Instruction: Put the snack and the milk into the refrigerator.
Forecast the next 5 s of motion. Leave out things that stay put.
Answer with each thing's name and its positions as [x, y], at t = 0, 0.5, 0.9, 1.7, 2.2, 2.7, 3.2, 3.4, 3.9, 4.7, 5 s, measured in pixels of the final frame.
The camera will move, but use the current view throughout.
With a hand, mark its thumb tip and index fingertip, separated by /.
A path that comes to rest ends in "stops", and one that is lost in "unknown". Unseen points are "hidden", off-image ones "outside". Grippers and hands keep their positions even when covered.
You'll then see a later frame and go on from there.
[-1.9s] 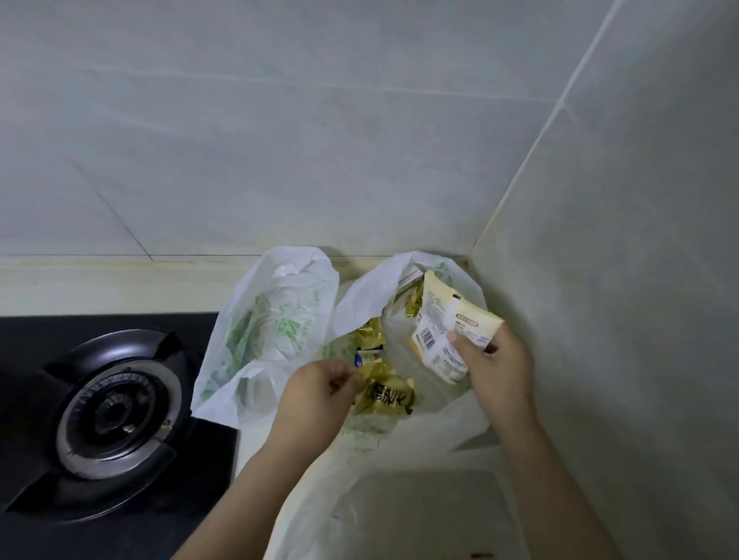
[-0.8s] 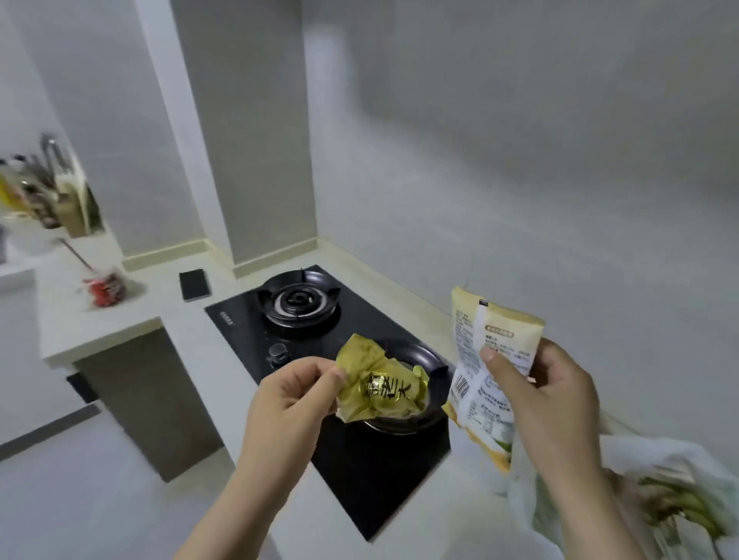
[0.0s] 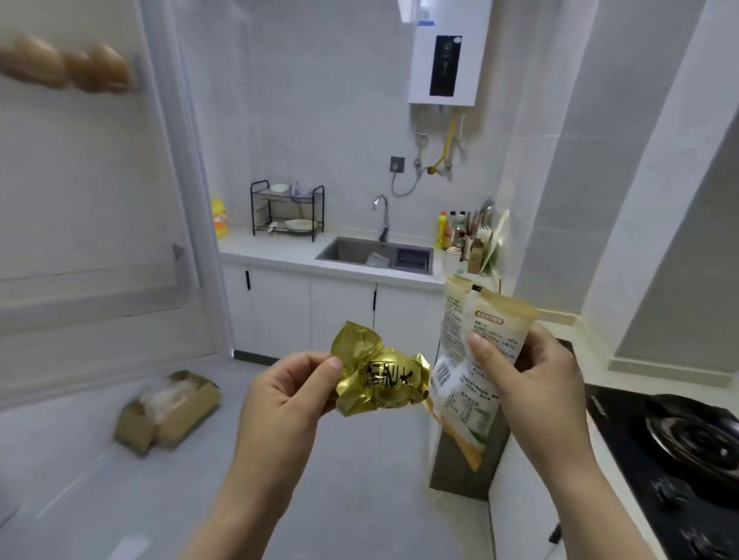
yellow and white shredded coconut pouch: [476, 364] [240, 290] [170, 245] outside outside outside outside stops
gold foil snack packet: [378, 372] [129, 337] [68, 308] outside outside outside outside outside outside [72, 240] [135, 247]
left hand: [339, 358]/[359, 372] [72, 333]/[99, 337] [3, 309]/[40, 308] outside outside outside outside outside outside [43, 222]/[55, 237] [112, 230]/[117, 243]
right hand: [475, 335]/[479, 320] [224, 266]/[226, 256] [156, 215]/[159, 214] outside outside outside outside outside outside [159, 235]/[155, 239] [179, 245]/[180, 247]

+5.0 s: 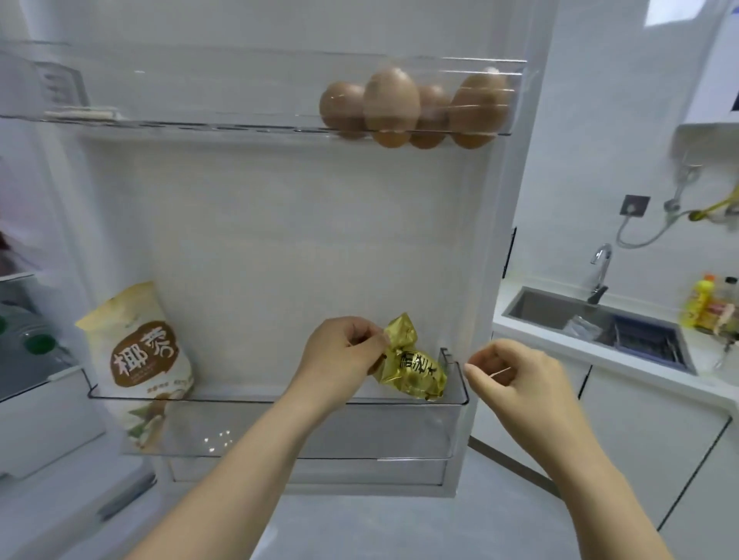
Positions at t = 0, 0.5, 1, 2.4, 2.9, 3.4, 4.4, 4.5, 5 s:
gold foil snack packet: [409, 364] [407, 385] [389, 402] hidden hidden hidden hidden hidden hidden
left hand: [386, 334]/[388, 353] [384, 342]/[391, 352] [383, 342]/[393, 332] unknown
right hand: [467, 368]/[470, 374] [465, 379]/[461, 384] [473, 382]/[466, 386] unknown

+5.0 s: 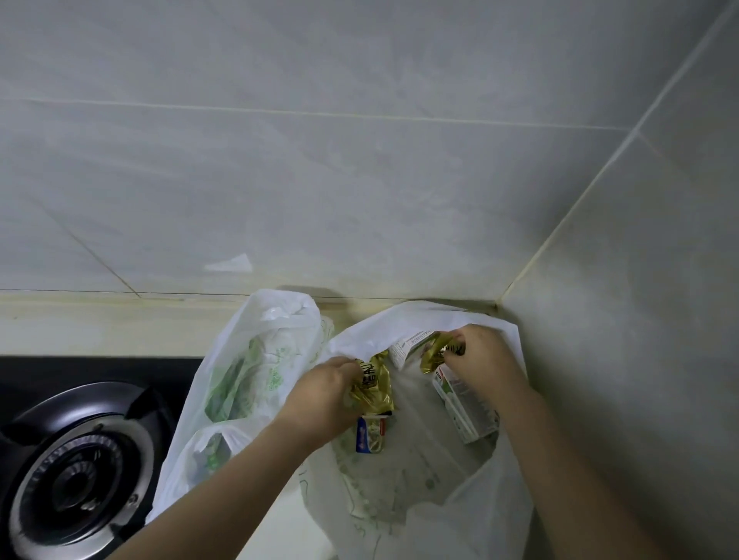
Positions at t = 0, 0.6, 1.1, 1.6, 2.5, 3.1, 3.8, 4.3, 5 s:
gold foil snack packet: [373, 384] [376, 381] [375, 377] [372, 407] [369, 396] [224, 506] hidden hidden hidden
gold foil snack packet: [440, 350] [440, 351] [439, 349] [438, 349] [440, 348] [402, 435] outside hidden hidden
left hand: [363, 405]/[366, 376] [369, 402]/[371, 389] [358, 388]/[360, 385] [346, 396]/[350, 402] [350, 382]/[347, 396] [168, 459]/[162, 494] unknown
right hand: [457, 354]/[458, 363] [458, 337]/[448, 345] [452, 342]/[452, 346] [463, 352]/[453, 356] [470, 356]/[460, 356] [449, 398]/[452, 426] unknown

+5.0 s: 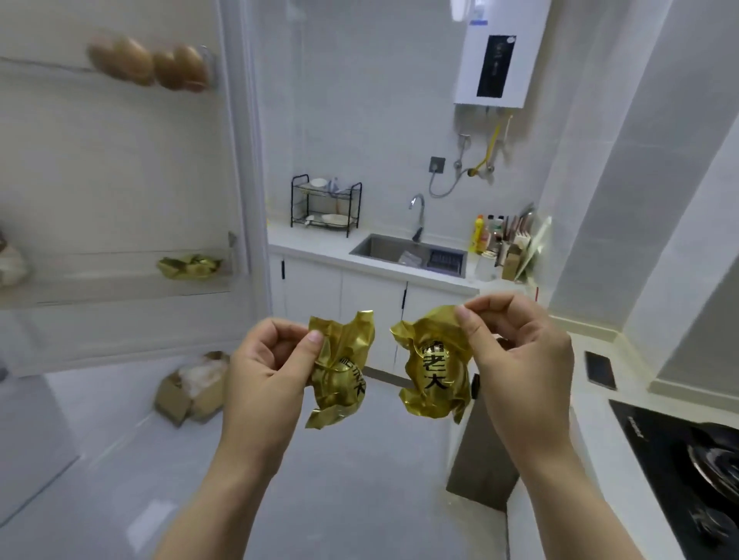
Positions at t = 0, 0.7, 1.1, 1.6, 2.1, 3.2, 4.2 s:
gold foil snack packet: [339, 368] [118, 243] [137, 193] [123, 177] [146, 202] [168, 247] [156, 242]
gold foil snack packet: [435, 364] [202, 230] [209, 196] [187, 210] [199, 248] [202, 251] [180, 234]
left hand: [316, 330]/[314, 339] [104, 227]/[102, 230] [107, 178]/[104, 182] [99, 169]/[98, 169] [139, 198]/[136, 201] [169, 248]/[179, 244] [184, 206]/[183, 202]
right hand: [457, 308]/[462, 307] [228, 198]/[229, 198] [221, 169]/[224, 171] [197, 189]/[201, 189] [210, 229]/[207, 227] [221, 238]/[214, 237] [224, 217]/[223, 212]

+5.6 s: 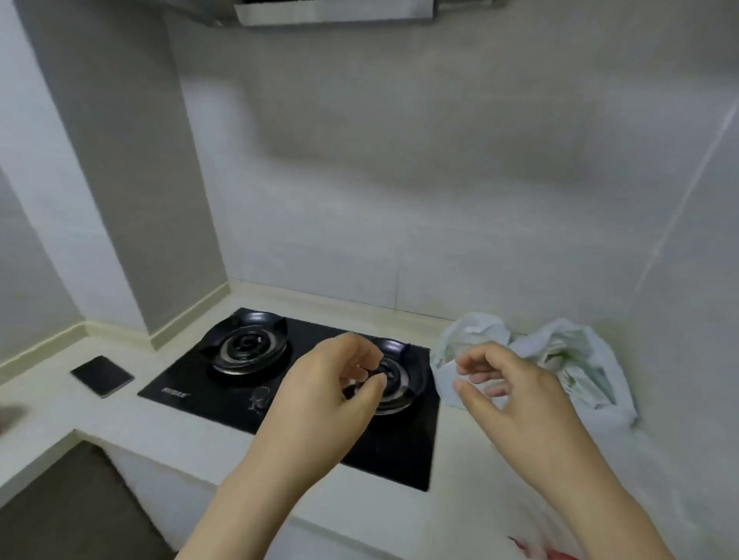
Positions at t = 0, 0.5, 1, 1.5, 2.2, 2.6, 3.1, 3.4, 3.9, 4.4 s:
white and green milk carton: hidden [547, 352] [547, 352] [547, 352] [547, 352] [546, 352] [548, 351] [540, 361] [536, 316] [492, 284]
white and green milk carton: [587, 384] [587, 384] [587, 384] [587, 384] [587, 384] [581, 390] [579, 400] [582, 388] [578, 338] [542, 273]
left hand: [381, 372]/[387, 360] [497, 370]/[500, 365] [550, 349]/[556, 345] [550, 344]/[553, 338] [542, 347]/[540, 330] [549, 345]/[539, 331] [549, 350]/[546, 342] [548, 351]/[543, 343] [537, 300]/[533, 286] [501, 257]/[481, 249]
right hand: [454, 383]/[452, 373] [566, 404]/[568, 393] [613, 373]/[612, 363] [602, 372]/[603, 367] [579, 363]/[584, 358] [570, 364]/[592, 352] [568, 379]/[575, 377] [576, 372]/[586, 375] [582, 326]/[589, 314] [547, 252]/[545, 243]

